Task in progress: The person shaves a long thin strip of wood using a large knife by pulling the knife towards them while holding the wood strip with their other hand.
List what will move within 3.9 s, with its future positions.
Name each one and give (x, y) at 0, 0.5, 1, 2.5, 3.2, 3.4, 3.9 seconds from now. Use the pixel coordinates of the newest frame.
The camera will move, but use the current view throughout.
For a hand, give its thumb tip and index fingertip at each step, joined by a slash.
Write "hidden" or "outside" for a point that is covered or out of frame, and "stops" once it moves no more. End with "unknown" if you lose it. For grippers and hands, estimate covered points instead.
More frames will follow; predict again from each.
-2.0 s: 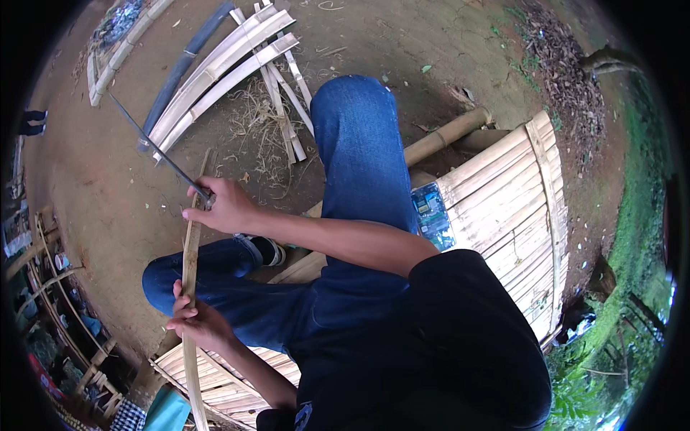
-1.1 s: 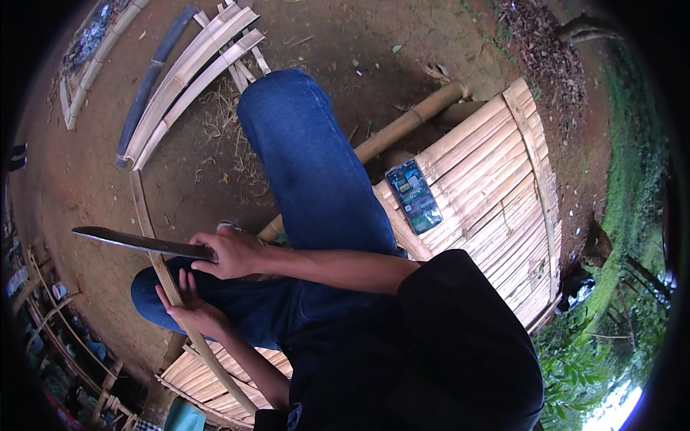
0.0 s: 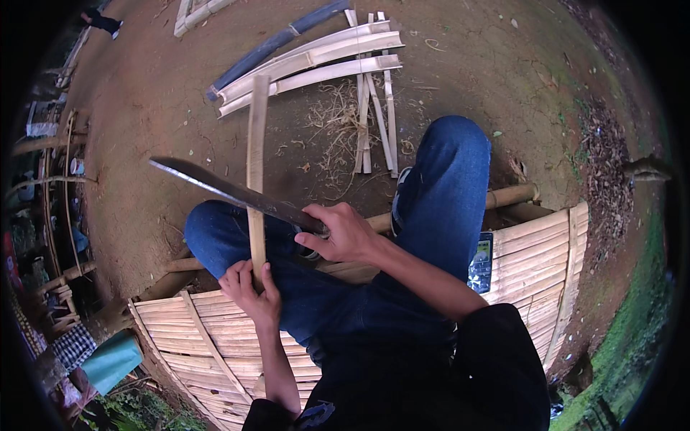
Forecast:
large machete knife: (257, 201) (282, 205) (275, 167) (277, 188) (271, 195) (324, 86) (329, 73)
long thin bamboo strip: (256, 205) (270, 183) (279, 196) (280, 178) (273, 181) (250, 183) (260, 132)
left hand: (266, 262)/(256, 262) (275, 248)/(268, 233) (280, 267)/(275, 254) (278, 263)/(274, 246) (267, 256)/(265, 239) (248, 268)/(250, 255) (263, 217)/(266, 210)
right hand: (296, 240)/(305, 215) (306, 219)/(339, 194) (304, 191)/(334, 184) (302, 192)/(334, 179) (301, 193)/(325, 164) (336, 100)/(362, 114) (330, 104)/(334, 138)

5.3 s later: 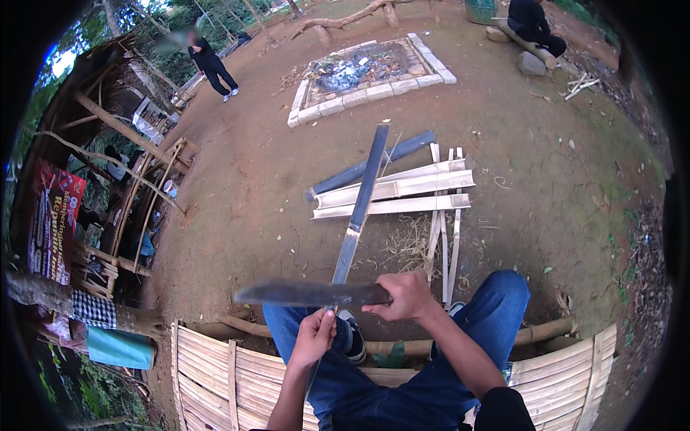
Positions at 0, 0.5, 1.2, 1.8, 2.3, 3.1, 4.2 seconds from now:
large machete knife: (329, 294) (399, 211) (462, 198) (457, 209) (388, 241) (330, 286) (351, 301)
long thin bamboo strip: (349, 246) (340, 279) (383, 291) (391, 290) (324, 245) (360, 265) (364, 274)
left hand: (331, 311)/(334, 327) (318, 335)/(321, 357) (349, 344)/(344, 365) (361, 342)/(359, 357) (321, 301)/(331, 322) (362, 310)/(368, 307) (367, 318)/(374, 324)
right hand: (363, 308)/(386, 292) (404, 247)/(411, 261) (422, 234)/(428, 238) (424, 237)/(431, 244) (367, 302)/(377, 299) (342, 342)/(353, 327) (463, 331)/(489, 304)

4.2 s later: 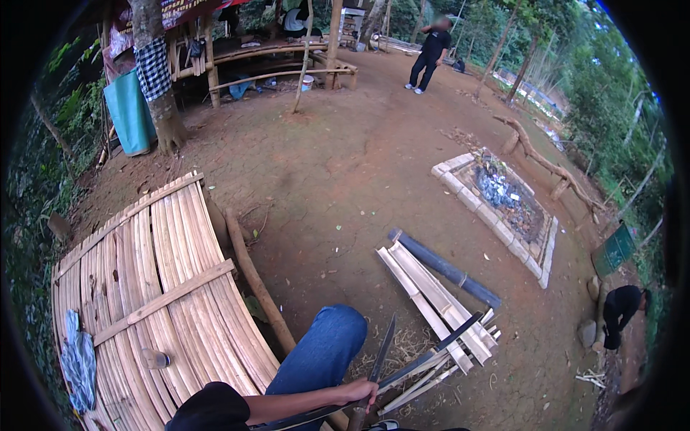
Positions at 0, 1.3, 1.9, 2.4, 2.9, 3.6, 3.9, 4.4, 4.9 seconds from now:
large machete knife: (376, 369) (388, 367) (421, 362) (474, 351) (494, 348) (493, 364) (486, 366) (406, 372) (427, 356)
long thin bamboo strip: (410, 366) (430, 370) (429, 357) (426, 360) (403, 366) (429, 346) (444, 342) (470, 354) (460, 346)
left hand: (375, 392)/(374, 401) (378, 402)/(373, 404) (383, 380)/(378, 393) (370, 387)/(351, 398) (340, 384)/(322, 400) (369, 364)/(345, 382) (391, 363)/(371, 381) (404, 381)/(388, 397) (400, 375)/(391, 381)
right hand: outside (354, 420)/(366, 405) (422, 403)/(435, 403) (466, 381)/(460, 390) (478, 376)/(464, 383) (472, 389)/(452, 399) (461, 407)/(449, 402) (415, 408)/(427, 403) (427, 391)/(430, 398)

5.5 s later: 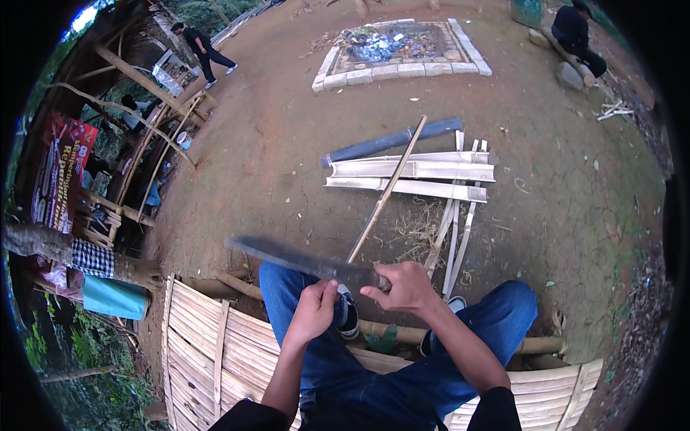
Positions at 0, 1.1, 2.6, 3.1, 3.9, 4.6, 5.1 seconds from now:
large machete knife: (323, 267) (356, 232) (332, 272) (342, 279) (459, 194) (431, 194) (376, 230)
long thin bamboo strip: (379, 205) (367, 221) (375, 237) (376, 249) (370, 262) (364, 209) (378, 184)
left hand: (333, 280)/(342, 284) (320, 286)/(330, 291) (325, 304)/(336, 318) (322, 315)/(330, 330) (302, 333)/(314, 348) (314, 276)/(329, 300) (365, 263)/(351, 264)
right hand: (362, 288)/(384, 279) (380, 261)/(396, 255) (368, 290)/(389, 277) (377, 285)/(399, 268) (460, 207)/(449, 229) (423, 226)/(435, 231) (410, 260)/(421, 251)

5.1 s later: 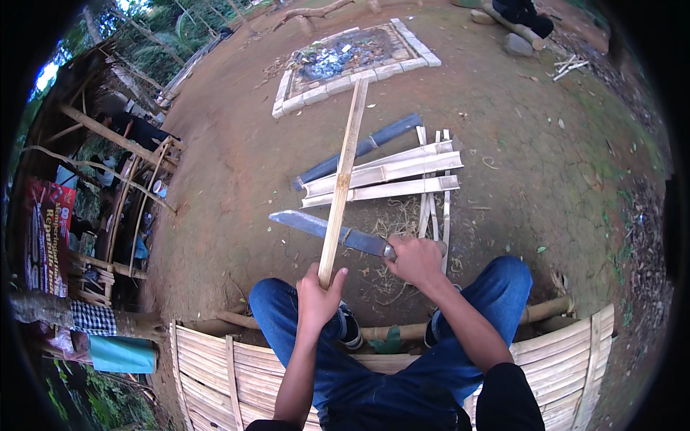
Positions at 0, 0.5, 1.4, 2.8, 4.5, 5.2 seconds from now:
large machete knife: (350, 238) (343, 266) (414, 184) (338, 250) (338, 233) (327, 268)
long thin bamboo strip: (341, 194) (337, 201) (317, 213) (361, 240) (337, 214) (337, 228)
left hand: (344, 270)/(332, 274) (337, 264)/(331, 271) (329, 271)/(319, 276) (342, 296)/(337, 285) (308, 289)/(321, 305) (312, 292)/(322, 307)
right hand: (389, 258)/(398, 248) (381, 275)/(386, 262) (424, 220)/(444, 221) (375, 265)/(393, 261) (373, 262)/(392, 254) (367, 275)/(387, 264)

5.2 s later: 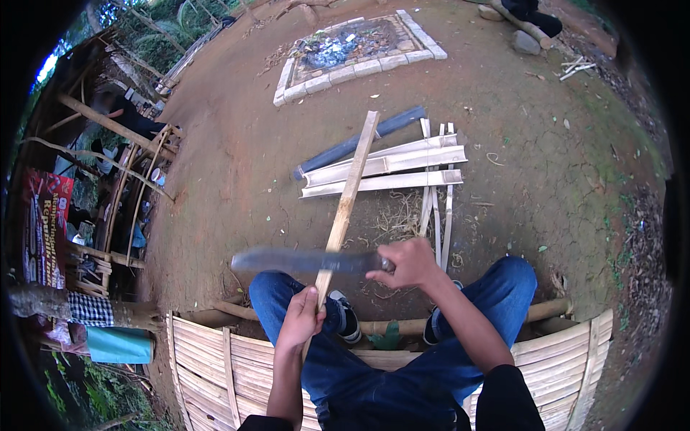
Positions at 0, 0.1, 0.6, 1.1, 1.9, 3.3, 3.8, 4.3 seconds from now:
large machete knife: (329, 262) (346, 225) (347, 218) (348, 222) (377, 187) (334, 242) (330, 257) (325, 290)
left hand: (313, 286)/(323, 303) (312, 287)/(323, 303) (321, 292)/(332, 308) (318, 293)/(326, 308) (315, 296)/(320, 308) (314, 303)/(316, 298) (312, 297)/(321, 318) (317, 300)/(325, 323)
right hand: (370, 271)/(391, 260) (378, 251)/(398, 245) (376, 250)/(398, 244) (378, 254)/(398, 251) (388, 222)/(404, 230) (372, 268)/(389, 264) (370, 276)/(392, 265) (364, 292)/(386, 272)

